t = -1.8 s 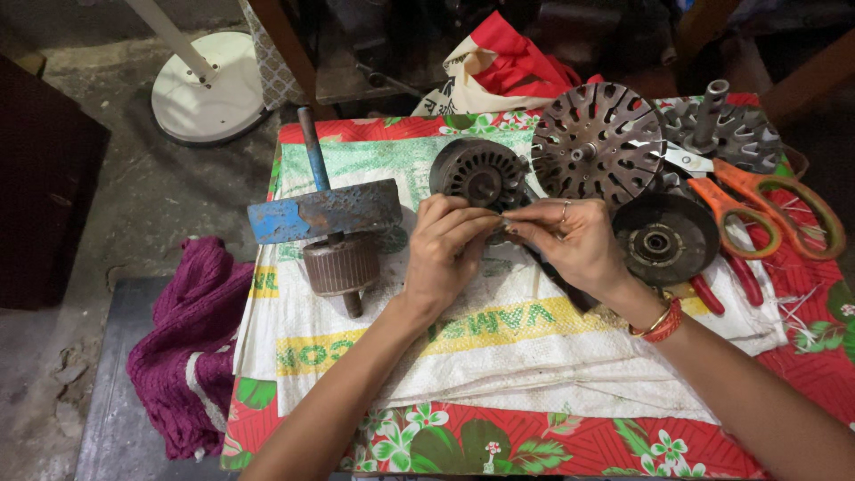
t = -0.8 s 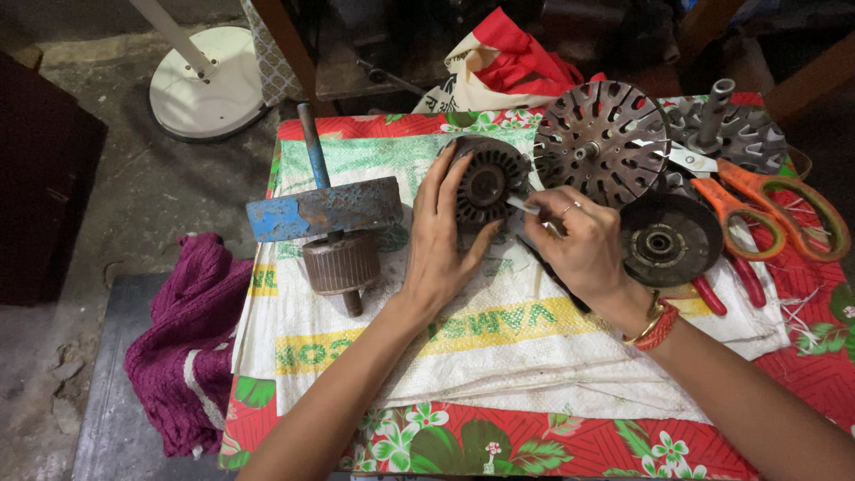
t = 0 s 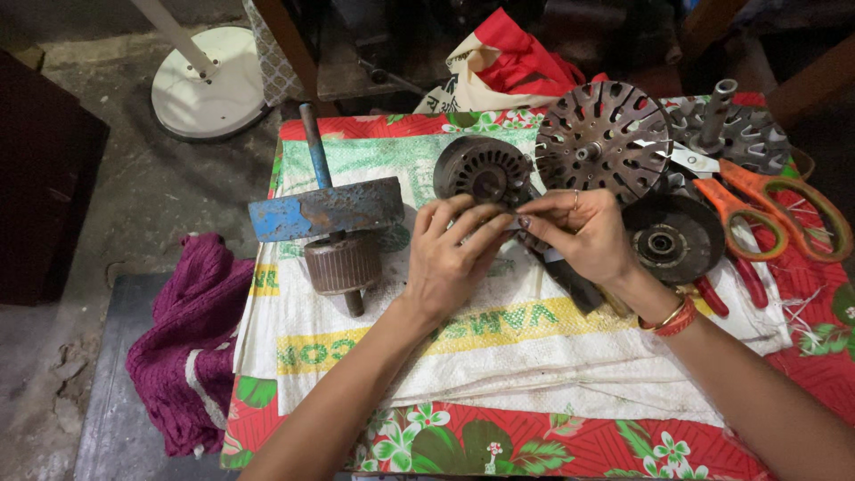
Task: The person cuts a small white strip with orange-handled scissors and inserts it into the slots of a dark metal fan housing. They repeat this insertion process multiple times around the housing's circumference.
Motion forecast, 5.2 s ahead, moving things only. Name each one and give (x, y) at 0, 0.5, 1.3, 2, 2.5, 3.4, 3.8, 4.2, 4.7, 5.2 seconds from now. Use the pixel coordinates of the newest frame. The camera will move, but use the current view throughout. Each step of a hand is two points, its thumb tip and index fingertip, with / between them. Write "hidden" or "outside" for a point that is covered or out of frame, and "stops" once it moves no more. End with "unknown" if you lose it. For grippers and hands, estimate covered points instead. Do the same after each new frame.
small white strip: (516, 222) (516, 219) (508, 225) (515, 202) (516, 198) (518, 201) (516, 204) (517, 203) hidden hidden
left hand: (499, 240)/(505, 214) (486, 237)/(501, 218) (493, 230)/(497, 218) (502, 239)/(459, 156) (493, 231)/(456, 150) (485, 224)/(453, 150) (486, 226)/(460, 152) (486, 221)/(454, 148) (509, 239)/(510, 192) (497, 247)/(507, 225)
right hand: (530, 223)/(521, 213) (523, 233)/(512, 212) (516, 230)/(513, 214) (529, 206)/(528, 196) (522, 208)/(526, 200) (532, 207)/(528, 197) (527, 200)/(534, 195) (549, 238)/(540, 214) (542, 223)/(526, 207) (533, 230)/(523, 221)

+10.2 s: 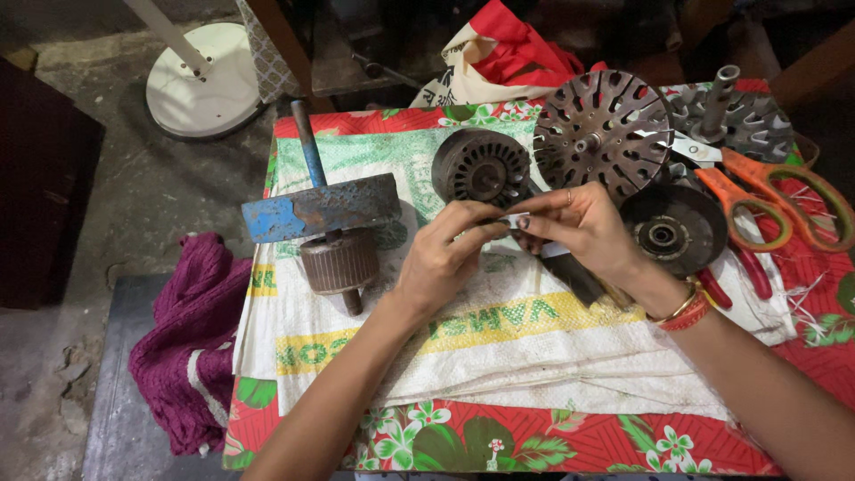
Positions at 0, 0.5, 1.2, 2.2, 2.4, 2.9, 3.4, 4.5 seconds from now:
small white strip: (514, 220) (516, 228) (512, 230) (530, 189) (522, 189) (519, 191) hidden (522, 190)
left hand: (476, 250)/(503, 224) (502, 237)/(509, 212) (502, 230)/(510, 216) (494, 228)/(471, 171) (492, 235)/(450, 149) (485, 229)/(451, 148) stops
right hand: (527, 224)/(513, 215) (530, 227)/(518, 223) (529, 232)/(518, 225) (545, 196)/(543, 187) (535, 200)/(534, 191) (529, 207)/(531, 194) (528, 204)/(529, 189) (534, 190)/(530, 190)

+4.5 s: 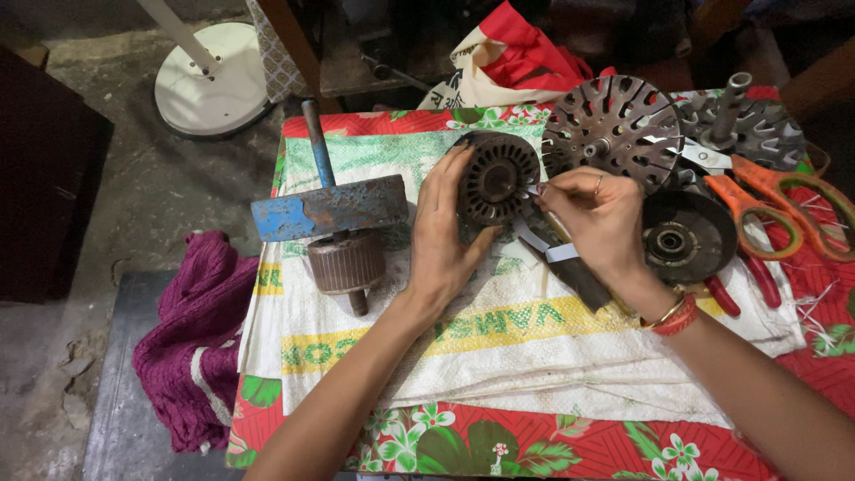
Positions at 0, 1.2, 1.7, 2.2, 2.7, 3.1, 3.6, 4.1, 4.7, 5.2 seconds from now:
right hand: (547, 190)/(542, 190) (545, 199)/(537, 182) (540, 196)/(540, 185) (546, 193)/(546, 158) (536, 193)/(533, 171) (541, 193)/(549, 167) (542, 194)/(536, 182) (537, 192)/(538, 186) (540, 195)/(538, 151) (529, 198)/(519, 148)

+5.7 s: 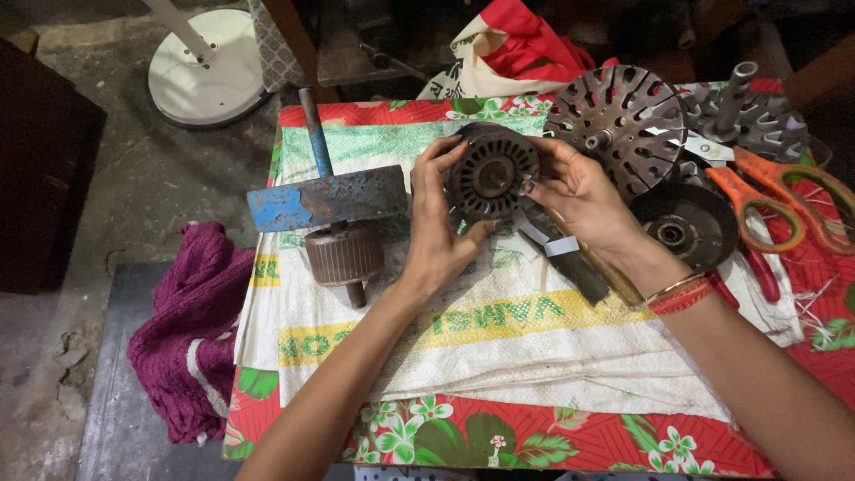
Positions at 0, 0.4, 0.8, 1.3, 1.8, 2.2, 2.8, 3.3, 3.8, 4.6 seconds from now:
small white strip: (530, 230) (530, 230) (530, 230) (529, 226) (529, 223) (529, 220) (530, 216) (523, 210) (527, 217) (527, 233)
left hand: (493, 223)/(460, 145) (492, 224)/(459, 144) (499, 225)/(465, 140) (501, 223)/(463, 143) (514, 247)/(536, 216) (513, 244)/(528, 213) (498, 234)/(512, 222) (497, 225)/(505, 214) (502, 233)/(518, 219) (510, 237)/(523, 216)
right hand: (525, 189)/(521, 143) (554, 180)/(540, 151) (555, 239)/(547, 213) (540, 234)/(537, 217) (545, 228)/(539, 212) (537, 224)/(530, 211) (536, 224)/(528, 205) (537, 223)/(526, 200) (541, 221)/(529, 206) (539, 233)/(531, 223)

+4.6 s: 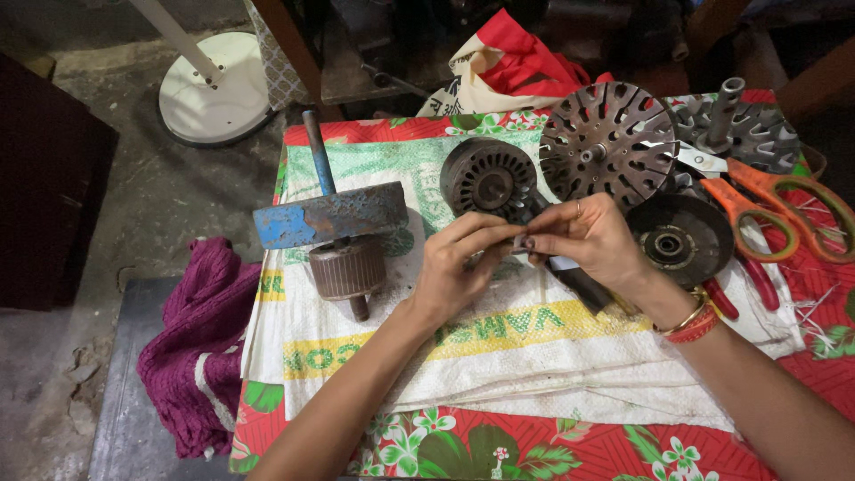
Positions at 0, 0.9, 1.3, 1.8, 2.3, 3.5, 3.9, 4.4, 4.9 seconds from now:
small white strip: (521, 243) (516, 244) (516, 237) (513, 236) (525, 217) (521, 214) stops
left hand: (506, 246)/(517, 226) (500, 245)/(516, 230) (493, 238)/(512, 229) (494, 240)/(510, 225) (482, 240)/(478, 177) (499, 235)/(460, 153) stops
right hand: (534, 242)/(527, 233) (534, 246)/(525, 233) (528, 247)/(518, 217) (527, 237)/(522, 225) (539, 224)/(539, 213) (518, 228)/(528, 222) (518, 227)/(528, 205) (527, 220)/(527, 210) (530, 221)/(528, 211)

